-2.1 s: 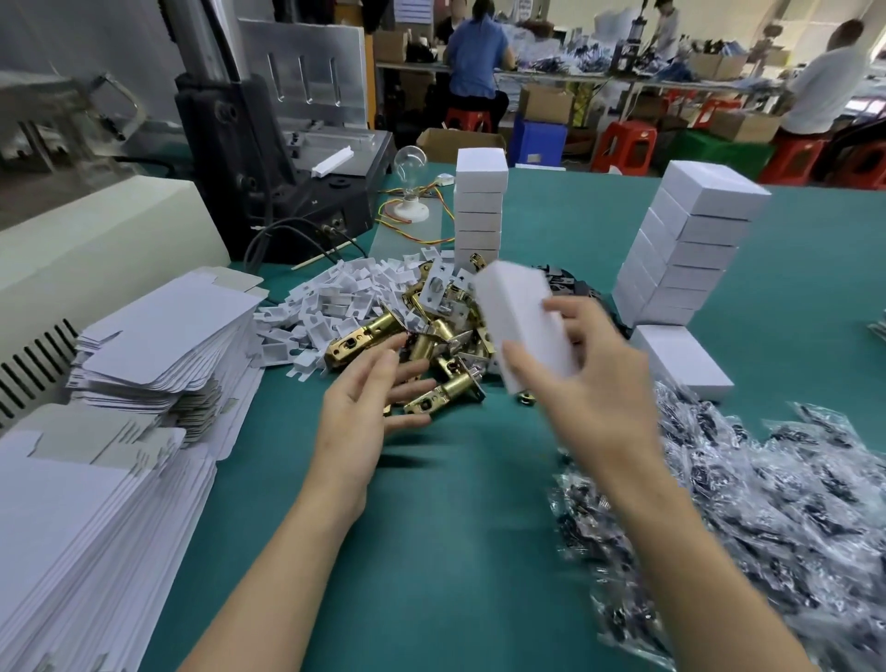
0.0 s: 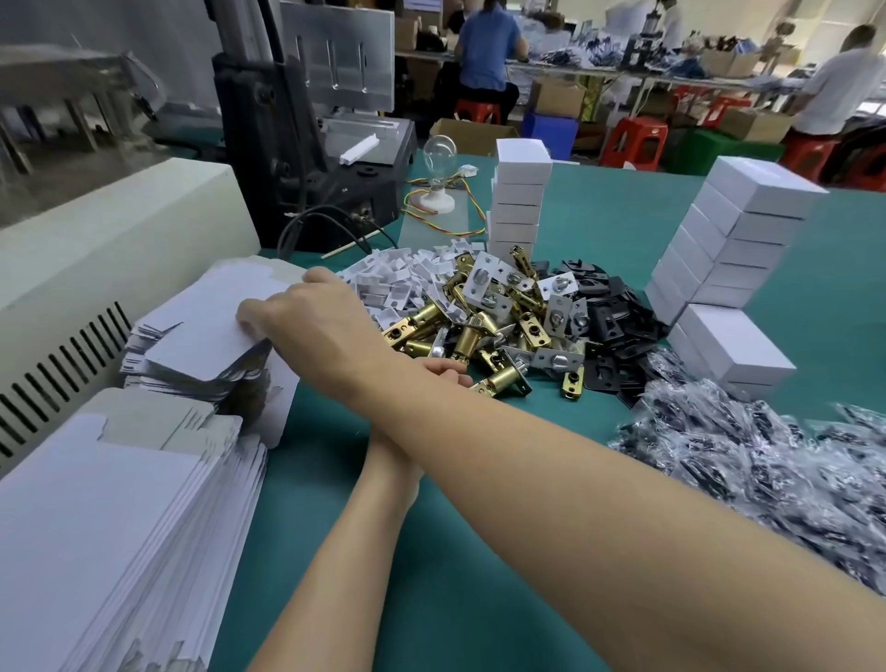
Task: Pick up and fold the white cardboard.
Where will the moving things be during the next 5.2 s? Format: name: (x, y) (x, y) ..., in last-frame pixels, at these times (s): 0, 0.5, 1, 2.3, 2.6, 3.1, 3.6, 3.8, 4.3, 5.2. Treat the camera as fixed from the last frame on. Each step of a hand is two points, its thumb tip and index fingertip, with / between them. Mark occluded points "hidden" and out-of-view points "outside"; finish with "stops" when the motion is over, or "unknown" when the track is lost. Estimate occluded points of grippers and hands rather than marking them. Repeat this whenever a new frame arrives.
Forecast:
white folding cardboard carton: (215, 319) (210, 310) (365, 181) (525, 407) (518, 397) (516, 402) (515, 401) (522, 411) (512, 440) (531, 478)
right hand: (305, 327)/(261, 325) (294, 301)/(250, 291) (428, 189)/(436, 190) (552, 347)/(561, 362) (533, 353)/(566, 324) (533, 358)/(531, 342) (535, 353)/(540, 309) (533, 360)/(529, 325) (518, 367)/(524, 377) (500, 382)/(513, 372)

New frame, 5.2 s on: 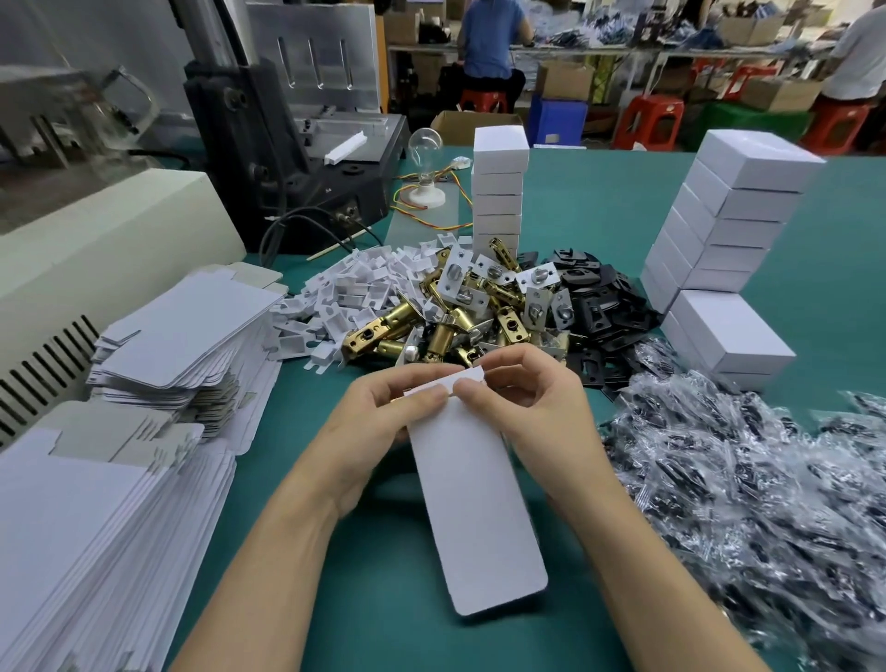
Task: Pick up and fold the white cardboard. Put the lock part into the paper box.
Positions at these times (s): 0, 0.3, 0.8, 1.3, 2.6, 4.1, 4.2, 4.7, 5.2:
white folding cardboard carton: (473, 485) (464, 491) (450, 507) (484, 501) (474, 462) (459, 424) (451, 417) (460, 412) (470, 391)
brass door latch: (379, 328) (379, 328) (379, 328) (379, 328) (379, 328) (379, 328) (379, 328) (375, 306) (506, 244)
left hand: (446, 387)/(464, 371) (444, 378)/(457, 371) (439, 382)/(449, 382) (446, 383)/(455, 389) (428, 361)/(447, 362) (460, 460)/(471, 426) (454, 451)/(459, 426) (459, 446)/(467, 416) (477, 413)/(466, 391)
right hand: (459, 382)/(474, 372) (452, 392)/(466, 376) (436, 407)/(460, 366) (453, 386)/(463, 376) (491, 374)/(474, 354) (389, 301)/(367, 291) (395, 301)/(379, 290) (359, 312)/(351, 295) (522, 213)/(542, 202)

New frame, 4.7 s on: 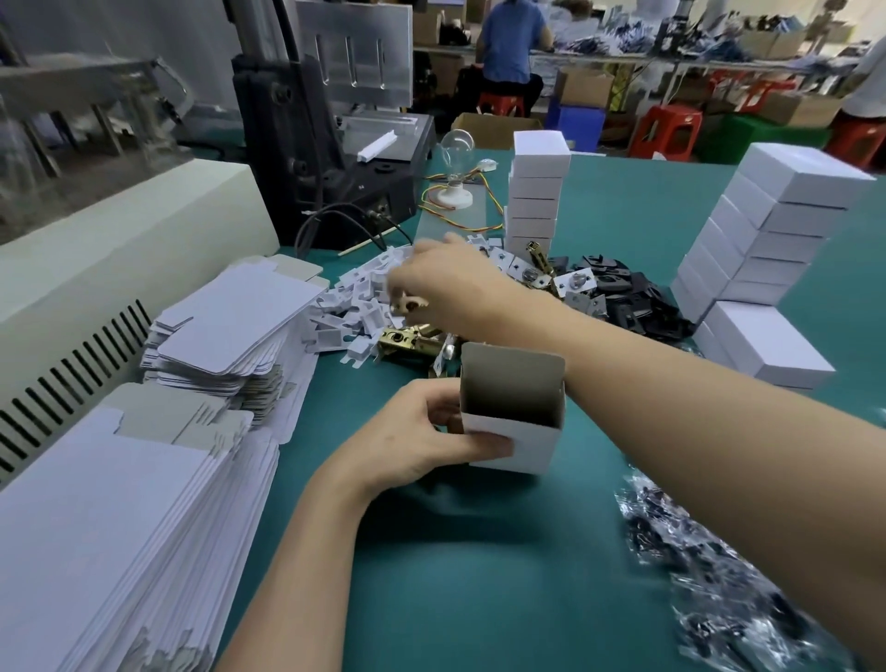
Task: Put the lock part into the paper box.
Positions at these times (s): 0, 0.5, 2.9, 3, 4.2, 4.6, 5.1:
white folding cardboard carton: (511, 412) (517, 391) (528, 399) (524, 397) (514, 395) stops
brass door latch: (414, 303) (567, 248) hidden hidden hidden hidden hidden
left hand: (511, 445)/(518, 415) (525, 413)/(512, 391) (526, 430)/(514, 398) (528, 431)/(519, 394) (520, 418)/(512, 377) (512, 421)/(506, 382) (512, 417)/(504, 378)
right hand: (401, 309)/(393, 292) (596, 218)/(614, 208) unknown

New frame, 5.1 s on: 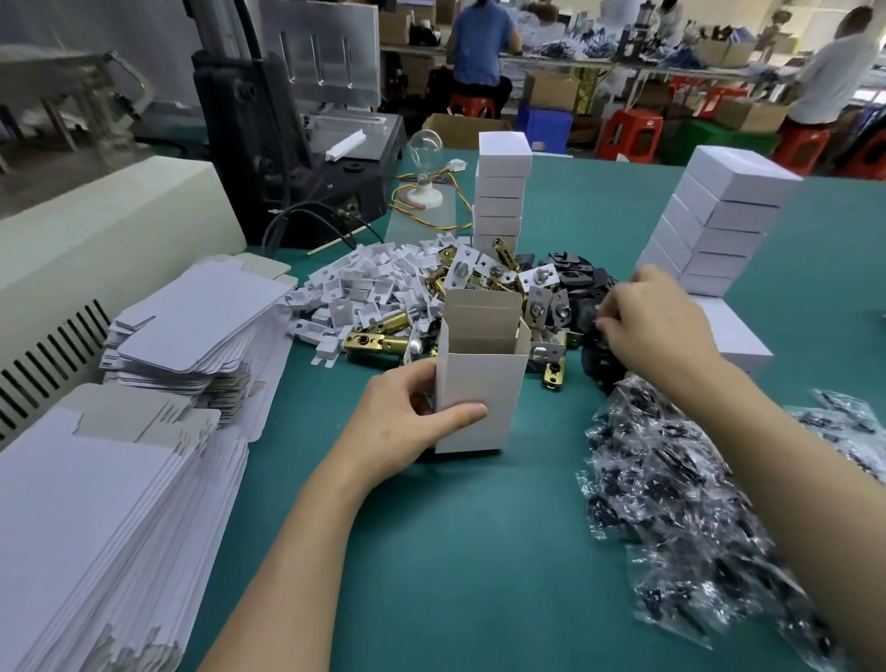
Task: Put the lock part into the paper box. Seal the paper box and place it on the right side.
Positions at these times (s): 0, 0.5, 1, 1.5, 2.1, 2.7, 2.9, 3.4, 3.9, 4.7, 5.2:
black strike plate: (604, 337) (551, 253) (520, 273) (522, 280) (491, 337) (470, 341) (462, 349) hidden hidden hidden hidden
small clear bag of screws: hidden hidden hidden hidden hidden hidden hidden hidden (603, 489) (469, 338) hidden
left hand: (479, 407)/(471, 369) (481, 405)/(474, 365) (480, 402)/(475, 370) (481, 416)/(479, 377) (477, 411)/(473, 373) (478, 411)/(467, 370) (480, 413)/(468, 373) (479, 408)/(468, 364) (479, 409)/(471, 363) (478, 411)/(468, 372) (475, 395)/(452, 333)
right hand: (608, 314)/(613, 322) (550, 263)/(529, 268) (527, 264)/(517, 300) (536, 278)/(536, 317) (502, 333)/(498, 349) (480, 337)/(479, 337) (475, 342)/(474, 354) (532, 295)/(522, 299) (590, 468)/(597, 468) (469, 326)/(474, 313) (521, 318)/(526, 290)

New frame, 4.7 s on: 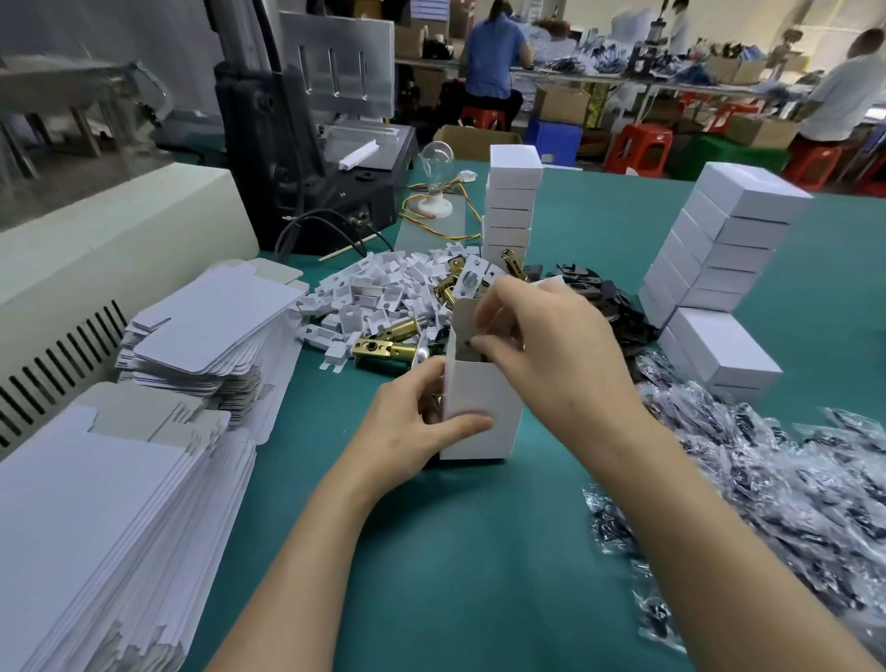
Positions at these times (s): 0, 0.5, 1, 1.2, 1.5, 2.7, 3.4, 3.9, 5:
left hand: (484, 419)/(475, 381) (481, 404)/(460, 341) (473, 374)/(451, 315) (472, 369)/(468, 338) (458, 361)/(461, 374) (473, 364)/(481, 350) (469, 357)/(482, 352) (471, 361)/(484, 353) (478, 388)/(487, 368)
right hand: (478, 335)/(483, 322) (529, 328)/(535, 301) (506, 375)/(501, 344) (513, 370)/(499, 361) (519, 366)/(498, 370) (511, 369)/(497, 360) (514, 368)/(497, 353) (515, 367)/(497, 356) (508, 384)/(497, 364)

